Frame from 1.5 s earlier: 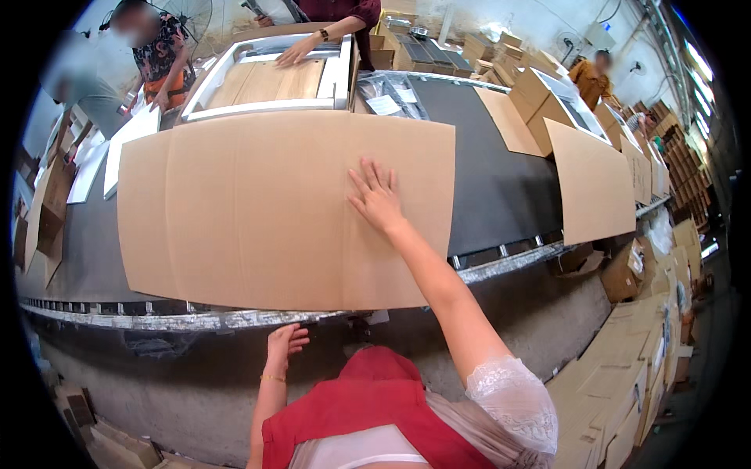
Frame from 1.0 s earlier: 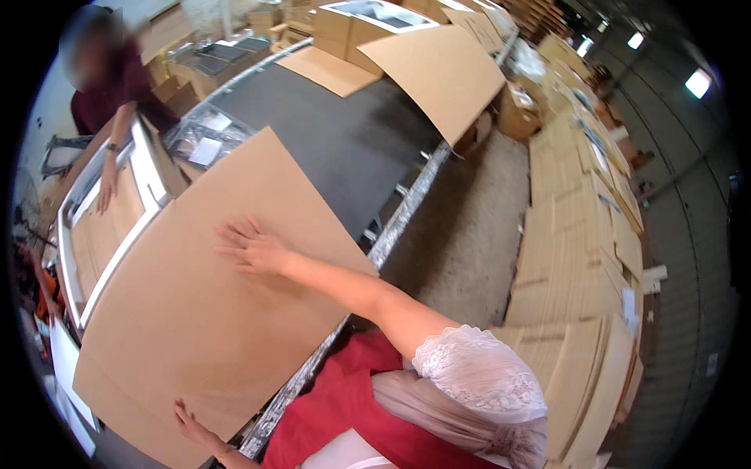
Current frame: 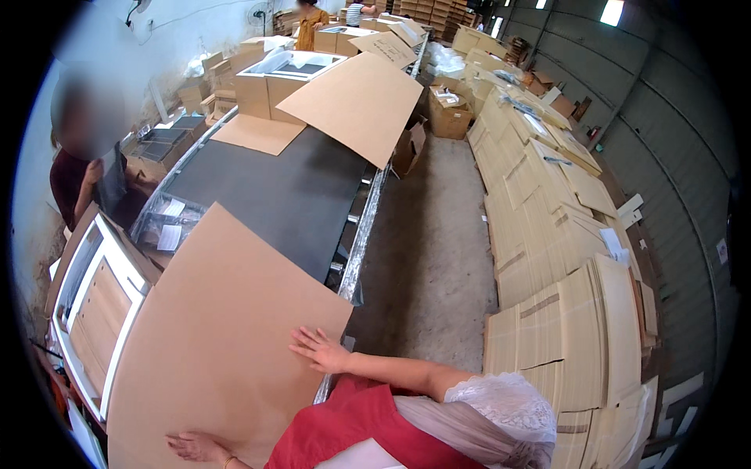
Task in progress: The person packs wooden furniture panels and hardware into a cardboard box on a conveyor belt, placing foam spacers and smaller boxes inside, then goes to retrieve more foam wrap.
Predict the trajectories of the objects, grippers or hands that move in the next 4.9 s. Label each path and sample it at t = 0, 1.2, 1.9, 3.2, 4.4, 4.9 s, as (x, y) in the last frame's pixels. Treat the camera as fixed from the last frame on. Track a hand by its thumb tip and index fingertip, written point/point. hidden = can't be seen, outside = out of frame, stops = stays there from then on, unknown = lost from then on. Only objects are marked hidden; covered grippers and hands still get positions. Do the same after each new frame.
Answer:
large open cardboard box of wooden panels: (138, 334) (138, 334) (138, 334) (138, 334) (155, 369) (158, 376)
left hand: (180, 433)/(167, 436) (179, 434)/(162, 439) (180, 438)/(163, 442) (182, 450)/(170, 447) (64, 346)/(65, 349) (70, 385)/(73, 390)
right hand: (315, 365)/(293, 346) (516, 82)/(511, 54) (349, 269)/(347, 256) (318, 326)/(310, 304) (124, 237)/(126, 234) (117, 237)/(118, 233)

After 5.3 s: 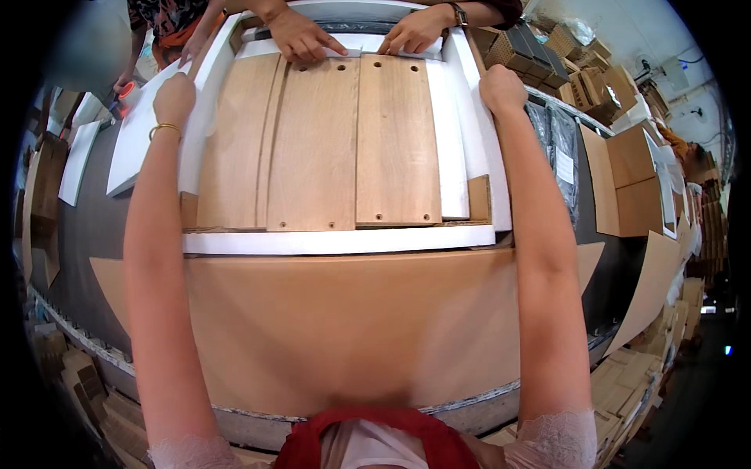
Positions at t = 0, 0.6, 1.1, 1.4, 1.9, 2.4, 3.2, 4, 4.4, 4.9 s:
small white foam block: hidden hidden hidden hidden (395, 42) (395, 42) (395, 42) (337, 40) (340, 15) (367, 43)
left hand: (187, 79)/(182, 85) (204, 61)/(195, 69) (225, 63)/(222, 52) stops
right hand: (491, 79)/(492, 80) (495, 60)/(505, 66) (351, 65)/(349, 57) (354, 53)/(359, 39) (351, 57)/(350, 47) (396, 61)/(411, 59) (395, 60)/(404, 50) (328, 54)/(336, 41) (348, 24)/(354, 10) (375, 49)/(375, 36)

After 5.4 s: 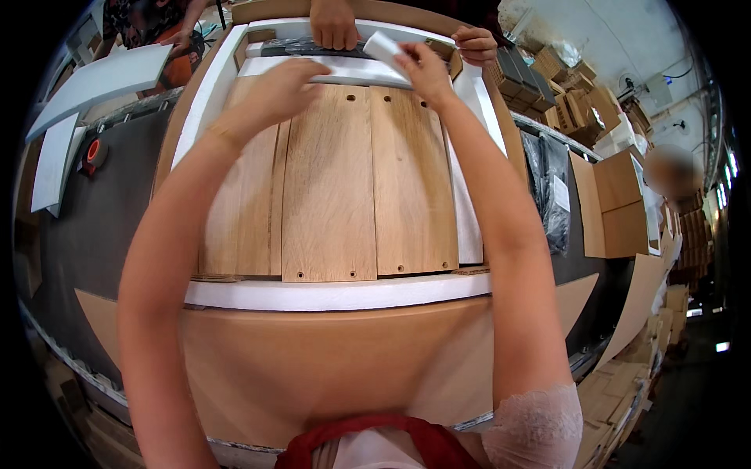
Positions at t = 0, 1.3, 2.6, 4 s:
small white foam block: (386, 50) (370, 70) (357, 76) hidden
left hand: (316, 83)/(319, 71) (370, 100)/(367, 93) (376, 109)/(366, 109) (376, 92)/(358, 90)
right hand: (396, 57)/(401, 48) (381, 69)/(375, 58) (356, 91)/(353, 76) (608, 106)/(611, 90)

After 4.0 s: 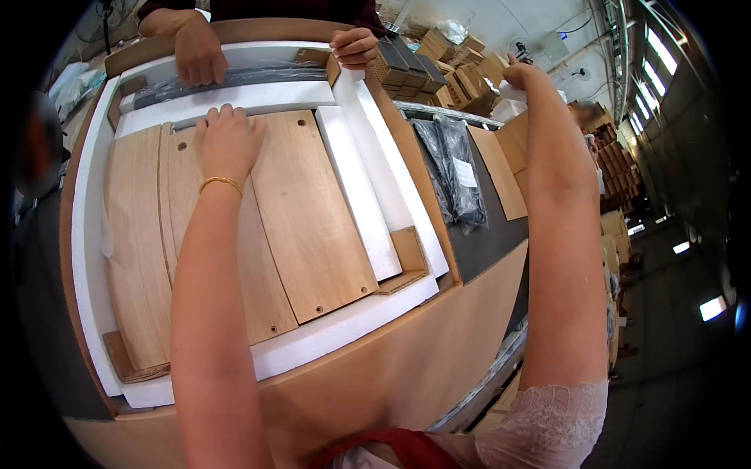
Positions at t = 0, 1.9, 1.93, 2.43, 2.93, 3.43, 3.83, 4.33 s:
left hand: (255, 119)/(237, 121) (283, 270)/(268, 224) (286, 292)/(269, 243) (312, 453)/(295, 446) outside/(296, 468) outside outside outside/(322, 468)
right hand: (506, 75)/(507, 59) (482, 388)/(482, 383) (488, 380)/(488, 374) (438, 356)/(443, 339) (375, 406)/(375, 393) outside unknown

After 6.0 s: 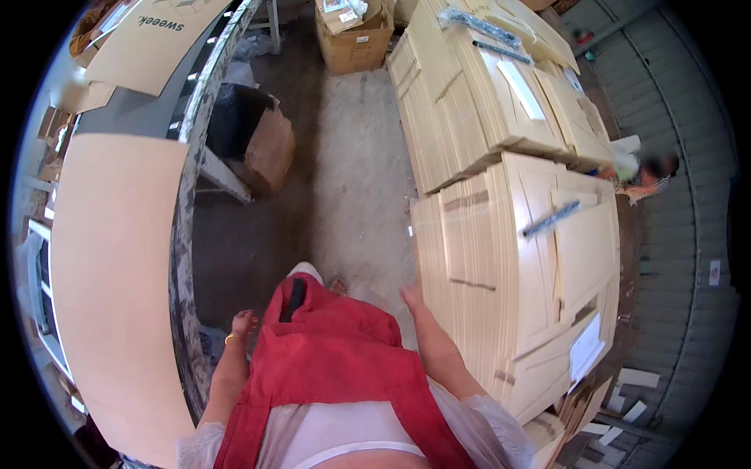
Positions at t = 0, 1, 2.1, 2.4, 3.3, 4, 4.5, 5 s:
plastic bag of white foam strips: hidden (361, 18) (361, 18) (361, 18) (366, 19) outside outside outside
left hand: (253, 307)/(255, 306) (290, 89)/(288, 99) (332, 71)/(334, 79) (329, 66)/(331, 73) (310, 64)/(309, 70) outside outside outside
right hand: (407, 288)/(407, 288) (377, 38)/(376, 40) (362, 11)/(370, 17) (366, 9)/(365, 9) (373, 36)/(382, 42) outside outside outside

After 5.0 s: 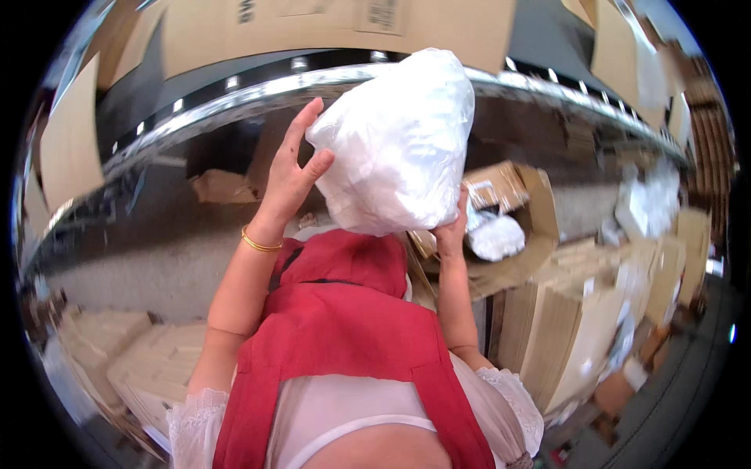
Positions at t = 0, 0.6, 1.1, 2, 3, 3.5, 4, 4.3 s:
plastic bag of white foam strips: (397, 147) (117, 243) (89, 293) (109, 328) (54, 314) (44, 301) (36, 278) (34, 279)
bunch of long white foam strips: hidden hidden hidden hidden hidden hidden (29, 209) (28, 241)
left hand: (338, 160)/(316, 106) (114, 254)/(111, 257) (130, 314)/(135, 318) (139, 319)/(145, 315) (68, 307)/(71, 307) (55, 295)/(58, 294) (49, 292)/(50, 288) (42, 273)/(41, 273)
right hand: (422, 215)/(441, 188) (199, 240)/(187, 220) (133, 311)/(124, 301) (133, 322)/(129, 313) (69, 301)/(69, 295) (54, 284)/(53, 282) (32, 207)/(33, 205) (31, 237)/(32, 235)

